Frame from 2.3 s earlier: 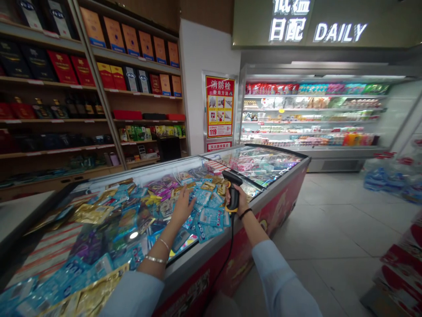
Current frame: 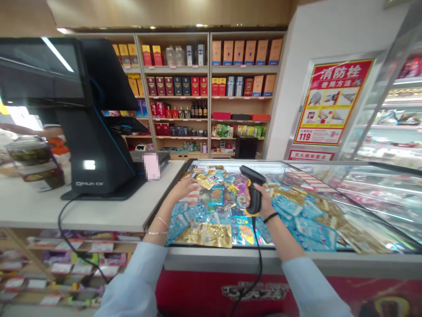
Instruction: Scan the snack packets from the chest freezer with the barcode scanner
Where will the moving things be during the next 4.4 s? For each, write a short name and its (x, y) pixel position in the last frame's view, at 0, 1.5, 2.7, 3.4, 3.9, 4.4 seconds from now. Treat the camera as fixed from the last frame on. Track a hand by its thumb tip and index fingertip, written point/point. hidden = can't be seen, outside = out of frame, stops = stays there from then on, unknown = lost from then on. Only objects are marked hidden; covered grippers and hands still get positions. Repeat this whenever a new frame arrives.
black and yellow barcode scanner: (254, 189) (231, 198) (275, 205) (353, 226) (352, 223) (355, 224)
blue snack packet: hidden (198, 177) (224, 193) (257, 199) (279, 203) (281, 202)
left hand: (199, 186)/(196, 183) (197, 175)/(195, 172) (224, 182)/(223, 176) unknown
right hand: (253, 184)/(246, 186) (227, 191)/(226, 199) (271, 193)/(266, 199) (347, 218)/(342, 218) (346, 217)/(341, 215) (351, 219)/(346, 217)

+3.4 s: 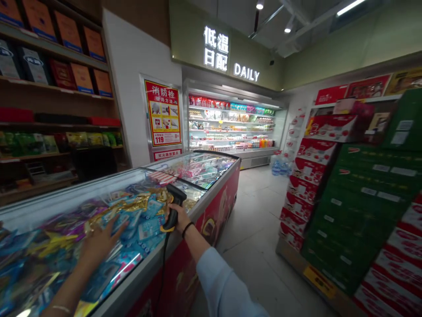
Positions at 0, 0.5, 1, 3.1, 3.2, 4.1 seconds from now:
black and yellow barcode scanner: (174, 207) (173, 205) (175, 204) (46, 268) (29, 273) (6, 283)
blue snack packet: (76, 249) (121, 226) (123, 224) hidden hidden hidden
right hand: (169, 204)/(169, 204) (168, 204)/(168, 203) (172, 203)/(171, 202) (26, 272)/(38, 272) (3, 280)/(16, 281) outside

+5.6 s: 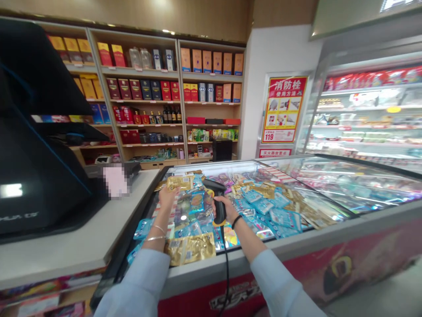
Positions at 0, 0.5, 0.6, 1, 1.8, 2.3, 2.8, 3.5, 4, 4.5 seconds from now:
black and yellow barcode scanner: (218, 201) (219, 201) (227, 199) (278, 180) (316, 201) (320, 204) (292, 187) (214, 193) (214, 196) (212, 199)
gold snack packet: hidden hidden (184, 190) (212, 173) (262, 189) (263, 191) (259, 192) stops
blue snack packet: hidden hidden hidden hidden hidden hidden (152, 228) (152, 226) (175, 189) (175, 186)
right hand: (214, 198)/(213, 200) (218, 190)/(214, 197) (226, 188)/(222, 197) (278, 173)/(272, 177) (319, 195)/(310, 199) (325, 200)/(315, 202) (295, 182)/(285, 182) (212, 186)/(211, 193) (212, 189)/(209, 195) (210, 192)/(205, 198)

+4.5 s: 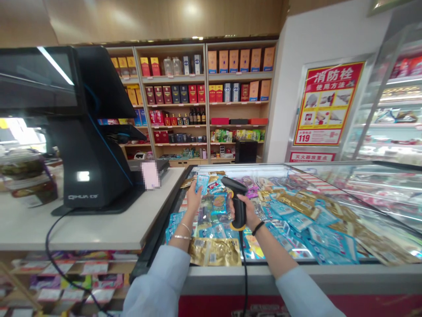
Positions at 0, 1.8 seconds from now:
black and yellow barcode scanner: (238, 203) (378, 219)
blue snack packet: (201, 184) (309, 195)
left hand: (201, 187)/(200, 180) (295, 195)/(290, 187)
right hand: (236, 195)/(230, 200) (384, 216)/(364, 213)

